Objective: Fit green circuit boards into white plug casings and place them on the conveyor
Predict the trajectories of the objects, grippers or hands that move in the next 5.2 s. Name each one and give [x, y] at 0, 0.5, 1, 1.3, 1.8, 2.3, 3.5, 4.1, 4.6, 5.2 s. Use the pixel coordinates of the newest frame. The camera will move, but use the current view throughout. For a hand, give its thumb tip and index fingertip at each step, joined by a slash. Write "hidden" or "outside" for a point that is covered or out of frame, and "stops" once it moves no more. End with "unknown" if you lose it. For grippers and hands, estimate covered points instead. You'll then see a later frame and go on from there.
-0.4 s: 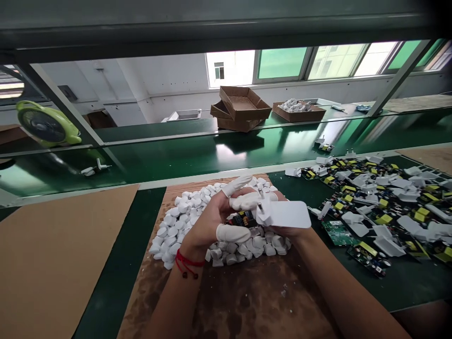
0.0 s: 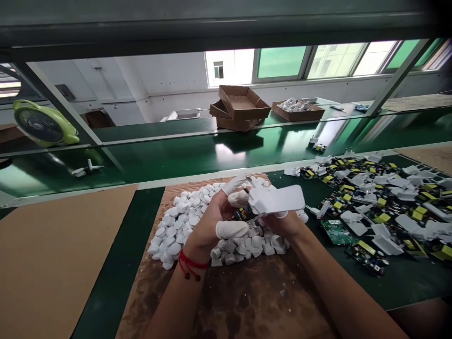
circuit board with white plug casing: [260, 204] [255, 201] [257, 202] [250, 196] [256, 204] [262, 203] [253, 207] [258, 197] [236, 187] [227, 184]
left hand: [250, 230]/[251, 174] [249, 230]/[250, 171] [245, 232]/[244, 175] [247, 223]/[246, 173] [258, 224]/[243, 172] [262, 220]/[249, 176] [251, 216]/[257, 177] [247, 206]/[256, 184] [235, 190]/[241, 180] [226, 185]/[234, 176]
right hand: [270, 203]/[240, 202] [263, 204]/[238, 203] [266, 201]/[240, 203] [258, 194]/[241, 193] [258, 191]/[254, 195] [249, 184]/[261, 198] unknown

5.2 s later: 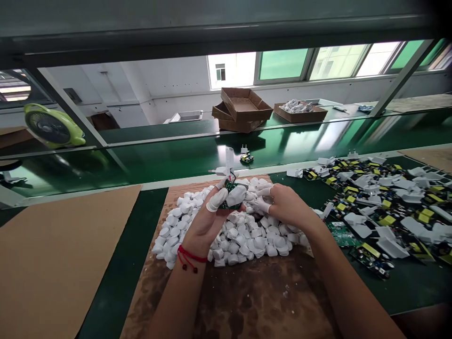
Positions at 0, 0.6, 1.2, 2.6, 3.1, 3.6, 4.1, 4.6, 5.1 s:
circuit board with white plug casing: [230, 185] [258, 204] [258, 195] outside stops
circuit board with white plug casing: [340, 233] [340, 233] [340, 233] [340, 233] [340, 233] [340, 233] [340, 233] [326, 219] [308, 187]
left hand: [229, 185]/[237, 176] [260, 225]/[248, 174] [259, 206]/[249, 174] [208, 172]/[212, 167] [259, 212]/[260, 194] [242, 191]/[236, 182] [250, 190]/[247, 179] [271, 199]/[274, 189] [268, 207]/[275, 202]
right hand: [271, 205]/[271, 209] [269, 184]/[264, 187] [267, 203]/[260, 201] [261, 184]/[252, 188] [260, 197]/[251, 195] unknown

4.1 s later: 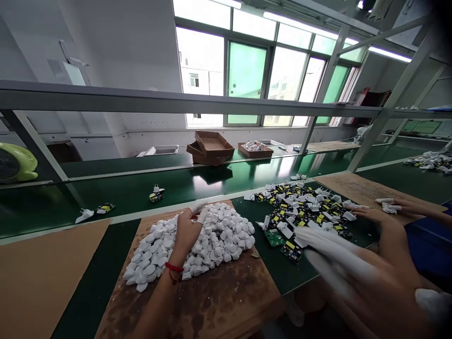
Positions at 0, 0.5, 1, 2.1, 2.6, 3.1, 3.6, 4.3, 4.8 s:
circuit board with white plug casing: [271, 234] [267, 230] [248, 206] [199, 211] [201, 211] [205, 215] [205, 225] [203, 230] [205, 221]
left hand: [210, 211]/[208, 204] [223, 216]/[226, 209] [220, 221]/[226, 218] [203, 211]/[205, 209] [210, 225]/[205, 206] [214, 234]/[216, 208] [211, 242]/[217, 213] [211, 250]/[221, 214] [211, 228]/[216, 207]
right hand: [300, 236]/[295, 226] [283, 244]/[266, 232] [248, 221]/[244, 205] [212, 212]/[214, 206] [212, 215]/[209, 209] [212, 219]/[205, 201] [212, 225]/[207, 205] [211, 222]/[201, 218] [212, 216]/[205, 204]

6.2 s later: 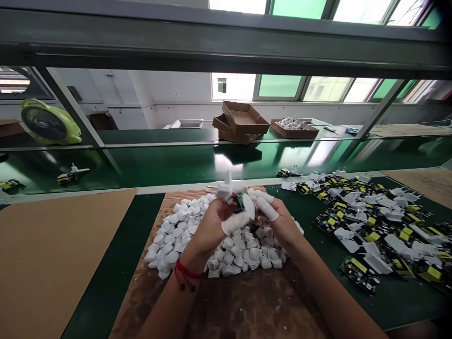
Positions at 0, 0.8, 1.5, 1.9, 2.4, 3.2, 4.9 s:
circuit board with white plug casing: [236, 196] [222, 194] [262, 244] [262, 240] [261, 232] [263, 234] [266, 226]
left hand: [254, 218]/[249, 192] [230, 191]/[232, 196] [257, 263]/[264, 204] [252, 266]/[263, 200] [250, 247]/[257, 192] [254, 244]/[259, 188] [255, 232]/[253, 187]
right hand: [253, 198]/[242, 201] [249, 206]/[245, 211] [267, 211]/[264, 219] [272, 223]/[258, 214] [276, 226]/[255, 208] [273, 225]/[259, 214] [272, 211]/[248, 203]

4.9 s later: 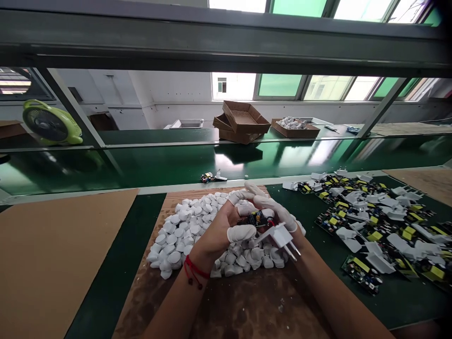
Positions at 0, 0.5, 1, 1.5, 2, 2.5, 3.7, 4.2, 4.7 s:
circuit board with white plug casing: [268, 226] [263, 223] [263, 235] [259, 233] [264, 224] [261, 219] [265, 230] [237, 195] [219, 177]
left hand: [258, 232]/[255, 187] [256, 225]/[263, 192] [250, 253]/[268, 200] [258, 259]/[262, 194] [263, 247]/[256, 185] [261, 240]/[251, 184] [268, 251]/[257, 189] [228, 189]/[228, 176] [202, 180]/[210, 170]
right hand: [274, 210]/[250, 203] [261, 216]/[253, 207] [264, 228]/[252, 216] [266, 217]/[254, 205] [263, 205]/[261, 209] [264, 199]/[257, 200] [260, 210]/[255, 202] [269, 192]/[261, 191] [270, 192]/[260, 192]

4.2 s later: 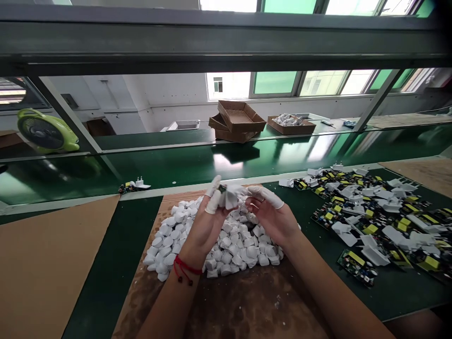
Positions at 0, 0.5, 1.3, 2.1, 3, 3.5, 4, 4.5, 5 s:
circuit board with white plug casing: [227, 196] [210, 179] [190, 180] stops
circuit board with white plug casing: [294, 184] [294, 184] [294, 183] [275, 190] [265, 205] [245, 198] [225, 190] [227, 192] [229, 193]
left hand: [220, 190]/[221, 177] [195, 182]/[203, 172] [209, 188]/[212, 178] [211, 189]/[213, 177] [243, 202]/[251, 204] [229, 195]/[242, 193] [218, 191]/[228, 183] [222, 194]/[230, 194] [229, 196]/[234, 193]
right hand: [261, 191]/[253, 190] [262, 191]/[252, 191] [281, 189]/[283, 184] [275, 189]/[276, 186] [274, 189]/[267, 181] [265, 186]/[258, 175] [252, 216]/[250, 218] [263, 214]/[259, 217] [268, 211]/[266, 216]

